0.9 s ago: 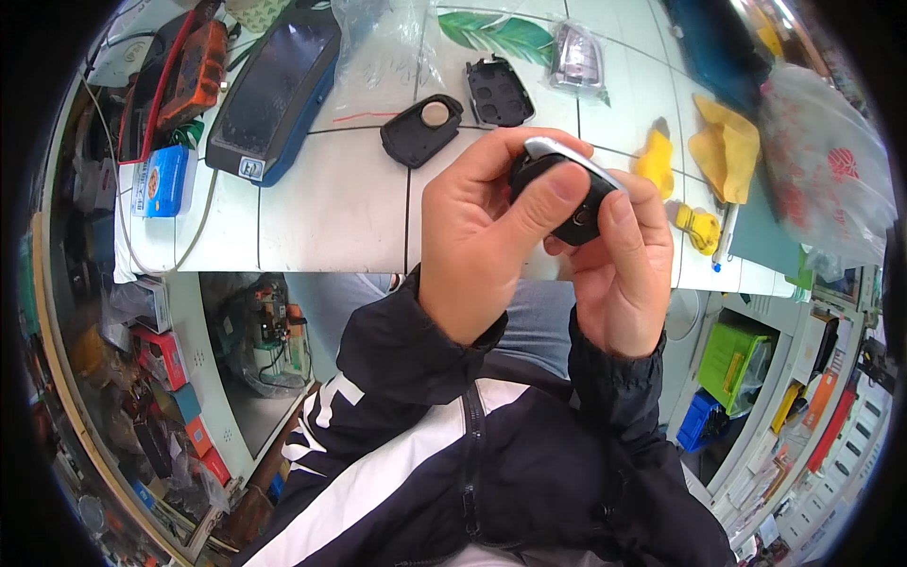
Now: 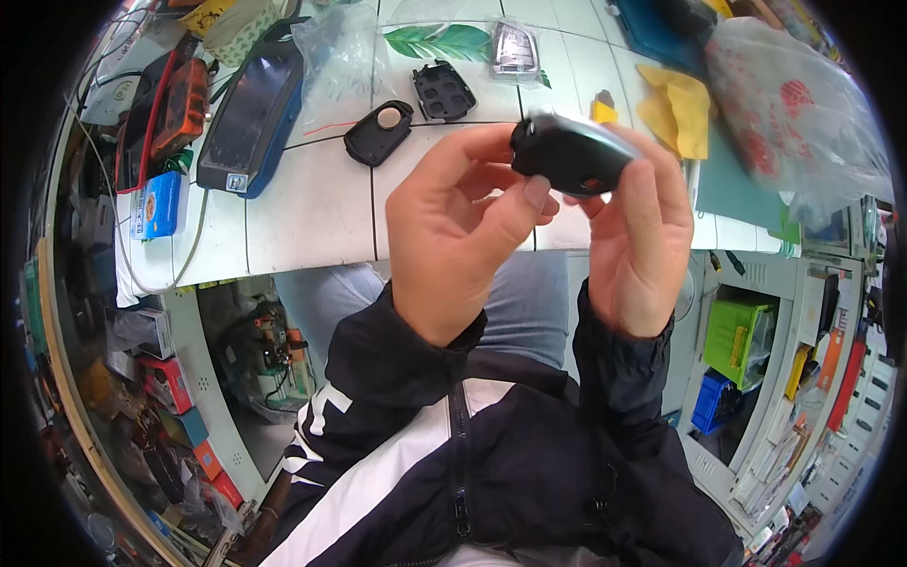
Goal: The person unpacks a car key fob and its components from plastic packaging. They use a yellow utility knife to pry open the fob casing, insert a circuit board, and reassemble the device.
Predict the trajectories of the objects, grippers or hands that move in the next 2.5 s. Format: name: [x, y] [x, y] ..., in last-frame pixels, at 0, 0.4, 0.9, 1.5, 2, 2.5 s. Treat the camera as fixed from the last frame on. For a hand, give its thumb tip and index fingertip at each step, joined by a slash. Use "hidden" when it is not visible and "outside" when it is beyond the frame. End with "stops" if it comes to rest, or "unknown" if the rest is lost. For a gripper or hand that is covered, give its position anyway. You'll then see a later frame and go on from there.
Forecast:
black and silver car key fob: [572, 155] [573, 177] [562, 163] [556, 187] [564, 183] [590, 180]
left hand: [536, 181]/[527, 130] [518, 193]/[554, 158] [520, 193]/[524, 133] [545, 206]/[553, 149] [547, 192]/[551, 135] [546, 202]/[553, 150]
right hand: [631, 169]/[612, 119] [616, 177]/[590, 114] [584, 188]/[613, 136] [562, 211]/[601, 166] [571, 205]/[608, 171] [619, 200]/[633, 159]

